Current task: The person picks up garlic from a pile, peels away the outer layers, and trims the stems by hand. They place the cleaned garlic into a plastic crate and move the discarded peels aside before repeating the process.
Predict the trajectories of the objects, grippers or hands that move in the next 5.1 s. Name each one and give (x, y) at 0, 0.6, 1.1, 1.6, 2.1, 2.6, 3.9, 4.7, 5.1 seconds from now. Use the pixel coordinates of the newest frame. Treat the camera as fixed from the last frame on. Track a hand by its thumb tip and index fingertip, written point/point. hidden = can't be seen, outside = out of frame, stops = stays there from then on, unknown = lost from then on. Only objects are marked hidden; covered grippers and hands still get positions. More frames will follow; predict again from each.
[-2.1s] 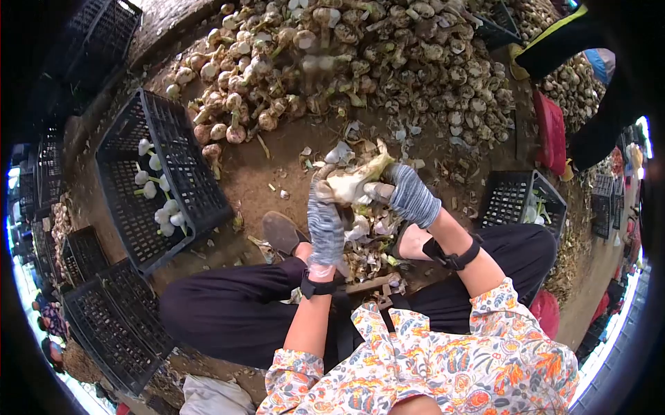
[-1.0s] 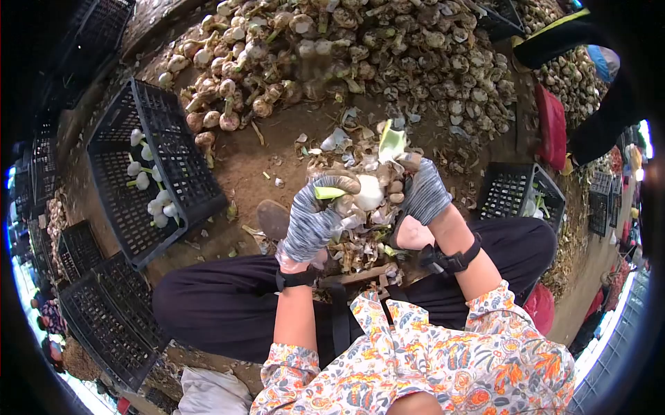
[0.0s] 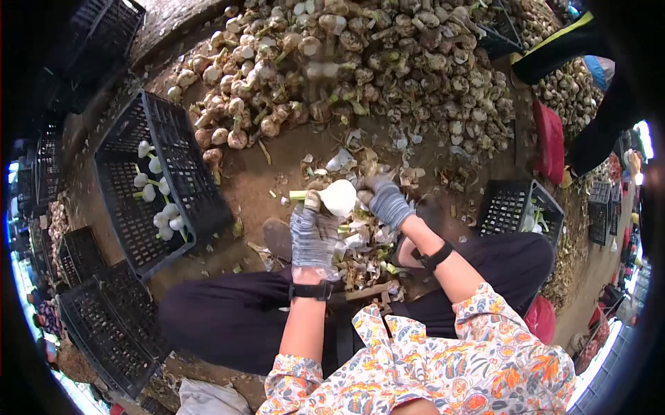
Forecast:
garlic bulb with green stem: (338, 197) (155, 183) stops
garlic bulb with thin stem: hidden (358, 72) (347, 176) (358, 192) (345, 207) (356, 205) (356, 192) (364, 203) (368, 200)
left hand: (306, 194)/(316, 185) (198, 198)/(209, 178) (360, 194)/(335, 161) (372, 214)/(346, 173) (314, 183)/(346, 194) (349, 205)/(348, 193) (334, 194)/(335, 185) (357, 206)/(355, 194) (358, 206)/(356, 197)
right hand: (363, 191)/(361, 185) (360, 79)/(359, 74) (357, 154)/(349, 160) (373, 182)/(369, 176) (369, 220)/(365, 207) (396, 188)/(381, 183) (410, 200)/(400, 190) (375, 196)/(376, 190) (382, 197)/(381, 188)

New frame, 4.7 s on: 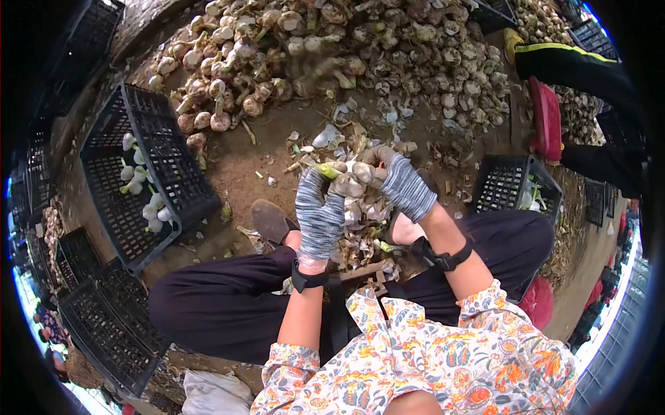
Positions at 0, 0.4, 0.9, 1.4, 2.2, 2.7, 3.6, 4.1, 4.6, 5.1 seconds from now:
garlic bulb with thin stem: (350, 178) (354, 175) (348, 177) (347, 182) (361, 190) (343, 179) (497, 145) hidden hidden hidden
large garlic bulb with green stem: hidden hidden hidden hidden hidden hidden hidden (279, 83) (389, 157) (407, 191)
left hand: (342, 182)/(339, 169) (344, 182)/(340, 173) (327, 171)/(329, 168) (327, 170)/(331, 170) (338, 180)/(340, 188) (320, 179)/(327, 186) (352, 140)/(340, 134) (290, 88)/(286, 74) (396, 152)/(403, 139) (457, 237)/(435, 180)
right hand: (361, 171)/(363, 164) (369, 171)/(369, 162) (374, 176)/(375, 166) (374, 186)/(367, 173) (386, 188)/(378, 179) (411, 197)/(403, 178) (488, 149)/(495, 132) (481, 139)/(485, 128) (389, 172)/(392, 152) (392, 176)/(387, 162)

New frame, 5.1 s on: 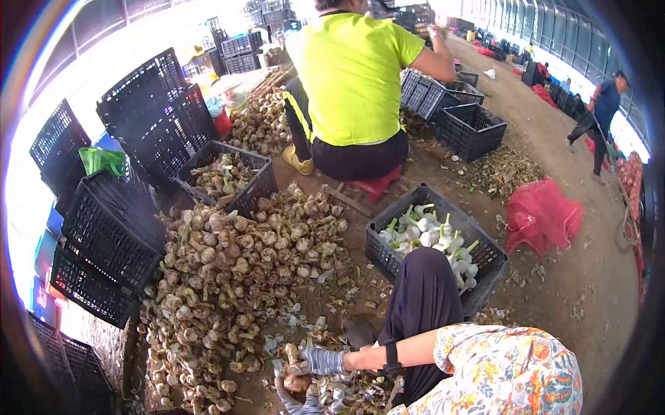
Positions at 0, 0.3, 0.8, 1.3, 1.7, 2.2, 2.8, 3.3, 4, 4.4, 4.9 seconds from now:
large garlic bulb with green stem: (296, 380) (297, 384) (298, 404) (301, 397) (318, 390) (329, 381) (322, 383) (311, 377) (324, 382) (322, 385) (309, 393)
left hand: (317, 385)/(282, 375) (319, 390)/(280, 383) (275, 397)/(295, 389) (285, 397)/(275, 391) (261, 402)/(287, 392) (287, 404)/(288, 392) (275, 414)/(278, 398) (276, 410)/(279, 400) (278, 408)/(283, 413) (277, 411)/outside outside
right hand: (299, 370)/(290, 368) (300, 374)/(296, 369) (307, 391)/(302, 383) (302, 391)/(294, 384) (306, 390)/(297, 388) (304, 374)/(299, 377) (317, 384)/(317, 384) (289, 405)/(284, 394) (287, 406)/(287, 397) (289, 405)/(286, 397) (278, 396)/(272, 393)

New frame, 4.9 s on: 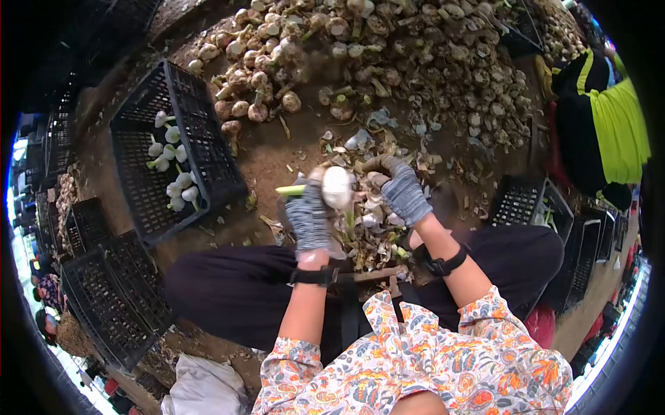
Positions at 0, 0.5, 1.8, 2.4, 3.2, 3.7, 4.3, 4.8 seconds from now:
large garlic bulb with green stem: (336, 187) (181, 155) stops
garlic bulb with thick stem: (342, 109) (345, 101) (387, 181) (379, 188) (364, 203) (383, 203) (379, 200) (364, 172)
left hand: (312, 173)/(316, 179) (222, 167)/(234, 161) (391, 229)/(361, 171) (387, 214)/(368, 171) (341, 173)/(366, 182) (367, 191)/(388, 190) (370, 204)/(373, 190) (357, 182)/(371, 169)
right hand: (373, 175)/(369, 164) (328, 108)/(344, 99) (415, 170)/(404, 175) (410, 192)/(406, 179) (401, 223)/(394, 206) (424, 203)/(403, 188) (436, 194)/(417, 184) (466, 211)/(438, 209)

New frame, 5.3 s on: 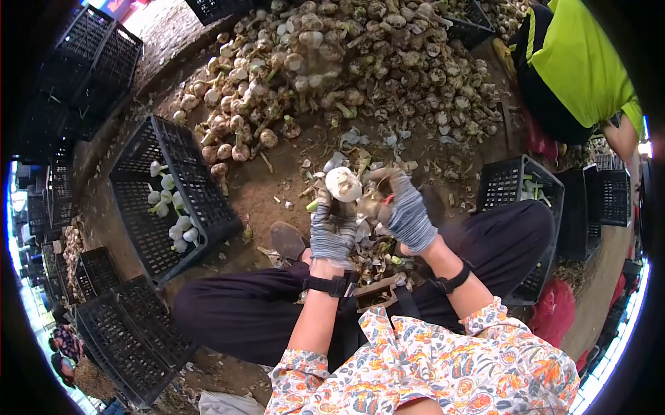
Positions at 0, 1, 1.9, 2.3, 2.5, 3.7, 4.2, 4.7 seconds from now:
garlic bulb with thick stem: (343, 185) (301, 196) (167, 217) stops
small garlic bulb with green stem: hidden hidden (314, 143) (364, 196) (369, 200) (380, 203) (370, 214) (373, 208)
left hand: (321, 191)/(335, 183) (270, 201)/(281, 189) (302, 179)/(286, 164) (374, 213)/(353, 182) (381, 218)/(359, 186) (374, 207)/(370, 186) (352, 181)/(373, 208) (362, 208)/(372, 187)
right hand: (366, 204)/(375, 177) (362, 202)/(360, 187) (325, 134)/(331, 133) (372, 186)/(371, 177) (381, 191)/(379, 183) (398, 200)/(391, 189) (389, 220)/(392, 200) (414, 184)/(404, 182)

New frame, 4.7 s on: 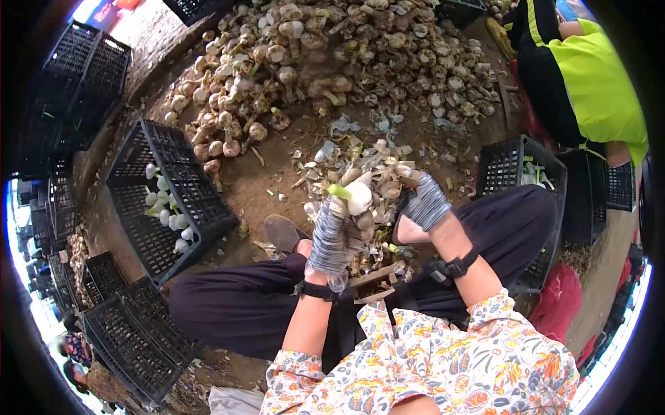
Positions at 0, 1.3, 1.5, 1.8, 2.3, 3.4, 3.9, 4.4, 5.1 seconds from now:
small garlic bulb with green stem: (356, 197) (359, 198) (362, 200) (360, 200) (351, 212) (361, 201) (367, 205) (351, 201) (540, 168)
left hand: (340, 199)/(354, 175) (367, 211)/(351, 180) (371, 215)/(353, 182) (373, 215)/(353, 185) (324, 188)/(352, 195) (348, 202)/(347, 190) (359, 208)/(356, 194) (338, 204)/(336, 188) (359, 195)/(358, 188)
right hand: (400, 170)/(391, 168) (363, 207)/(364, 180) (366, 200)/(369, 179) (374, 194)/(368, 185) (368, 216)/(367, 200) (403, 169)/(397, 163) (383, 198)/(377, 190) (387, 217)/(383, 213) (531, 160)/(539, 153)

